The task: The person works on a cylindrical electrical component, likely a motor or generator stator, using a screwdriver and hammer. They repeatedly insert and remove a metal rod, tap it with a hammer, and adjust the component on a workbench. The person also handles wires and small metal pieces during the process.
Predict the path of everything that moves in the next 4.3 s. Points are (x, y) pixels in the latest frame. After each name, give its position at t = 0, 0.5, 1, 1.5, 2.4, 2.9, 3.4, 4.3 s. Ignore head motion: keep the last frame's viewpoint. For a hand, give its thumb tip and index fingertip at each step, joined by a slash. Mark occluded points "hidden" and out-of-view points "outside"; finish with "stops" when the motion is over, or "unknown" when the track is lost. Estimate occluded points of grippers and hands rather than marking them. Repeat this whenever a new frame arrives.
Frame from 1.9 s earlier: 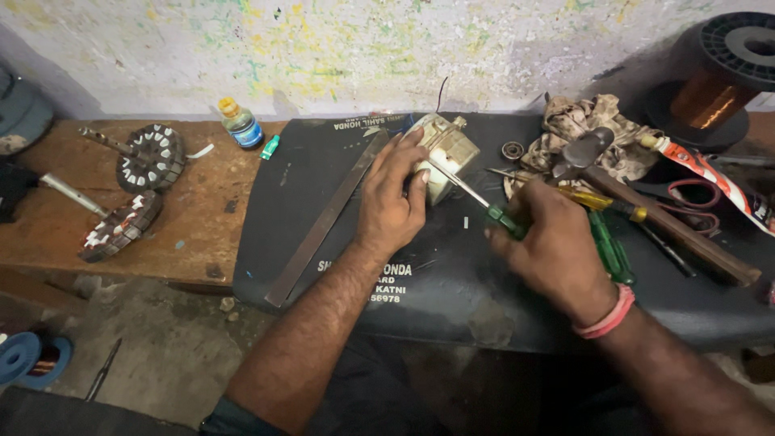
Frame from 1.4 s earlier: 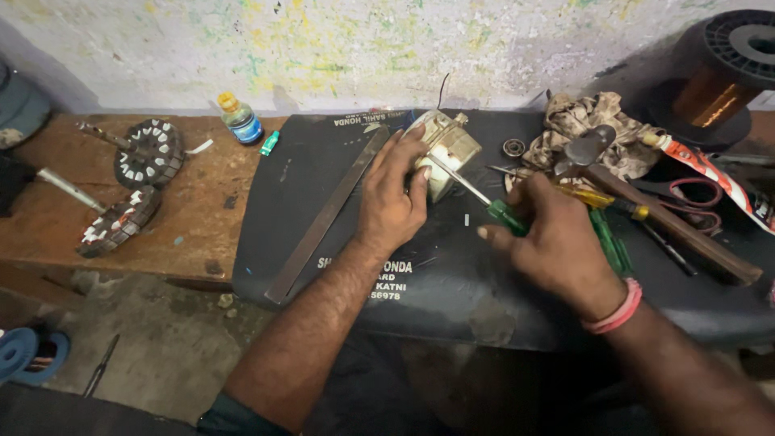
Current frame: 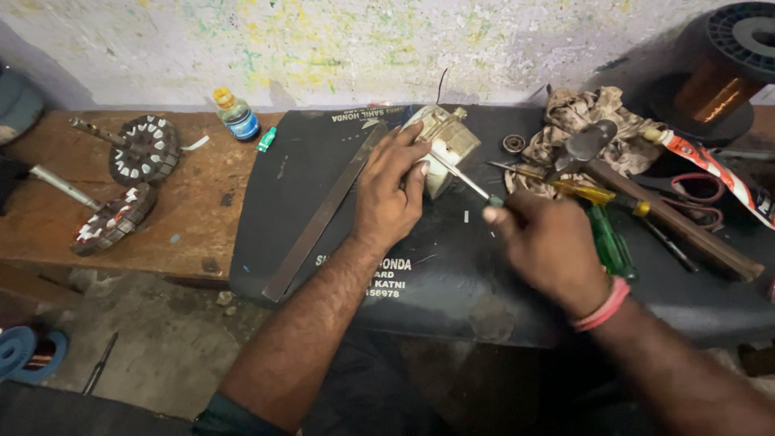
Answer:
left hand: (420, 167)/(427, 148) (450, 186)/(414, 136) (447, 178)/(416, 133) (450, 178)/(419, 136) (452, 177)/(419, 131) (456, 182)/(422, 135) (456, 178)/(422, 133) (449, 179)/(420, 135)
right hand: (487, 212)/(506, 210) (491, 212)/(513, 206) (493, 196)/(502, 222) (492, 208)/(516, 213) (490, 206)/(516, 210) (488, 219)/(519, 209) (489, 213)/(515, 209) (485, 203)/(508, 214)

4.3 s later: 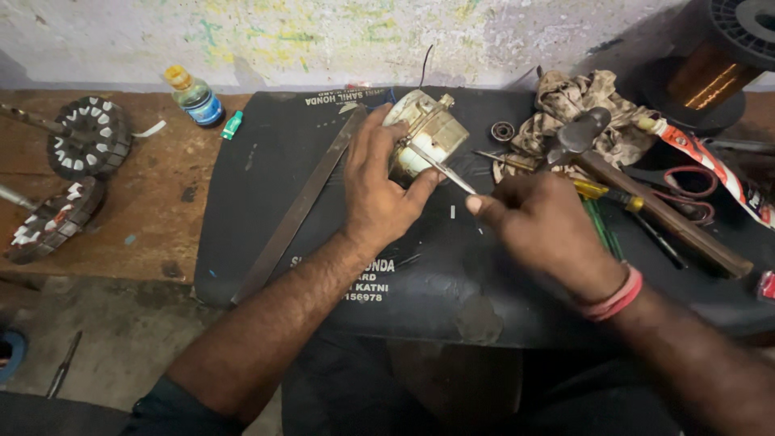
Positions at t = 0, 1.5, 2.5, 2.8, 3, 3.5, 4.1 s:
green-handled screwdriver: (477, 195) (479, 207) (479, 201) (478, 198) (479, 198) (478, 198) (548, 221)
left hand: (434, 174)/(403, 127) (439, 173)/(404, 125) (436, 169)/(403, 127) (434, 170)/(403, 129) (432, 172)/(403, 129) (433, 171)/(404, 129) (449, 162)/(392, 90)
right hand: (473, 201)/(497, 212) (477, 227)/(496, 209) (471, 221)/(500, 213) (472, 210)/(502, 215) (478, 209)/(504, 221) (471, 206)/(496, 222) (545, 217)/(560, 202)

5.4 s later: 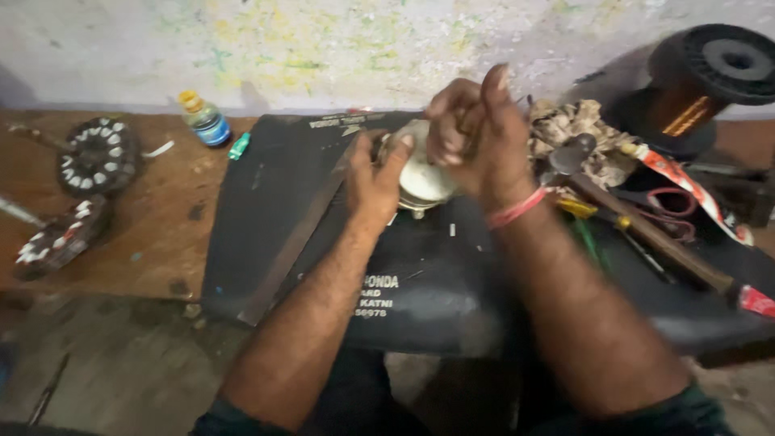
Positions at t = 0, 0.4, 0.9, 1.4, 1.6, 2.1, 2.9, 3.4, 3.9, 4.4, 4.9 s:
cream cylindrical motor with shaft: (420, 170) (421, 170) (419, 171) (419, 171) (419, 172) (416, 176) (425, 173) (399, 149) (407, 155) (406, 160) (437, 163)
hammer with wooden handle: (630, 216) (630, 216) (630, 216) (630, 216) (630, 216) (630, 216) (634, 209) (705, 170) (541, 215) (534, 220) (630, 202)
left hand: (406, 143)/(387, 134) (402, 142)/(394, 140) (396, 139)/(394, 139) (399, 140)/(398, 139) (398, 141)/(397, 138) (399, 144)/(399, 130) (408, 159)/(406, 145) (358, 147)/(383, 126) (387, 149)/(390, 127) (390, 154)/(389, 125) (465, 189)/(409, 123)
right hand: (501, 66)/(438, 117) (427, 106)/(449, 135) (422, 109)/(431, 142) (430, 109)/(429, 138) (419, 119)/(441, 149) (416, 117)/(415, 149) (573, 195)/(585, 175) (647, 125)/(626, 93) (525, 203)/(521, 219) (531, 201)/(526, 218) (593, 208)/(613, 183)

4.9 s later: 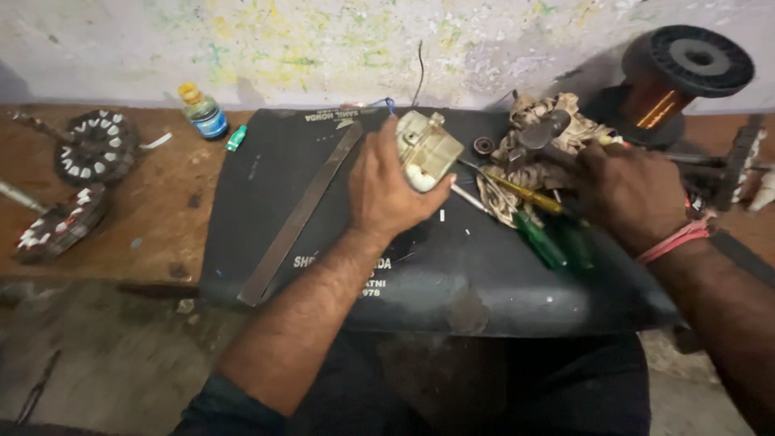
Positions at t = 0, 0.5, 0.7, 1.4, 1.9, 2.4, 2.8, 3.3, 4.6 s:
cream cylindrical motor with shaft: (421, 151) (416, 159) (414, 160) (411, 161) (413, 158) (404, 135) (408, 154) (409, 154) (393, 154)
hammer with wooden handle: (599, 184) (589, 197) (589, 197) (589, 197) (589, 197) (589, 197) (589, 197) (599, 184) (578, 189)
left hand: (448, 176)/(394, 114) (414, 157)/(391, 124) (409, 155)/(389, 123) (415, 157)/(391, 124) (406, 151)/(368, 129) (415, 178)/(354, 94) (422, 184)/(383, 121) (425, 172)/(381, 126) (412, 168)/(360, 125)
right hand: (567, 192)/(584, 168) (447, 193)/(457, 187) (450, 190)/(459, 185) (455, 180)/(458, 172) (433, 209)/(430, 184) (404, 208)/(409, 207) (470, 173)/(483, 159) (567, 160)/(575, 144) (545, 158)/(552, 146)

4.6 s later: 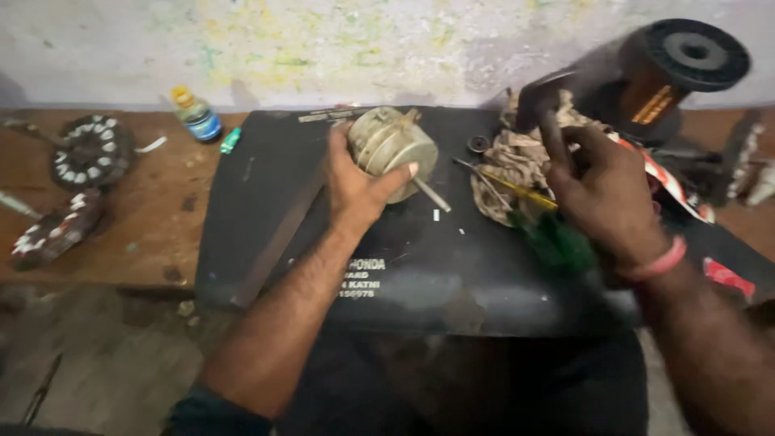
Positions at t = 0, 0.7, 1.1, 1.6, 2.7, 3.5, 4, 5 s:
cream cylindrical motor with shaft: (392, 151) (410, 161) (408, 159) (406, 158) (406, 163) (410, 162) (398, 154) (402, 156)
hammer with wooden handle: (579, 188) (604, 199) (604, 199) (604, 199) (604, 199) (603, 195) (614, 166) (590, 172)
left hand: (411, 165)/(360, 122) (415, 142)/(384, 136) (412, 140)/(384, 133) (398, 127)/(378, 134) (400, 135)/(380, 142) (439, 211)/(361, 138) (421, 168)/(360, 131) (424, 175)/(362, 136)
right hand: (547, 155)/(554, 143) (436, 219)/(448, 186) (441, 207)/(440, 197) (454, 201)/(447, 166) (439, 197)/(450, 193) (562, 185)/(597, 163) (608, 145)/(593, 146) (557, 139)/(565, 138)

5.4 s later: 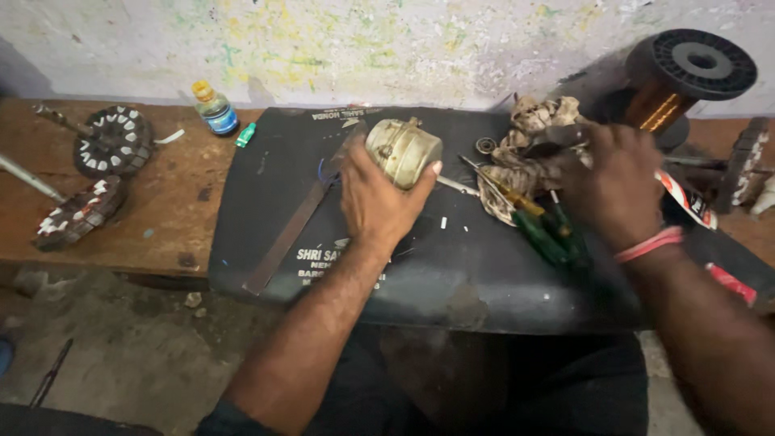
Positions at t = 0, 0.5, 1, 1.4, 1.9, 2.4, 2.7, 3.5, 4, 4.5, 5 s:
cream cylindrical motor with shaft: (403, 155) (405, 157) (407, 155) (407, 156) (414, 155) (430, 179) (435, 183) stops
left hand: (434, 167)/(359, 128) (440, 175)/(363, 125) (439, 172)/(364, 124) (438, 180)/(368, 129) (440, 181)/(374, 128) (409, 129)/(395, 152) (461, 133)/(452, 108) (482, 75)/(459, 79) (440, 142)/(456, 123) (452, 132)/(446, 126) (437, 133)/(441, 128)
right hand: (553, 162)/(573, 140) (442, 184)/(449, 173) (443, 190)/(446, 175) (439, 203)/(440, 190) (441, 206)/(427, 187) (447, 150)/(454, 148) (455, 170)/(465, 139) (444, 192)/(454, 145) stops

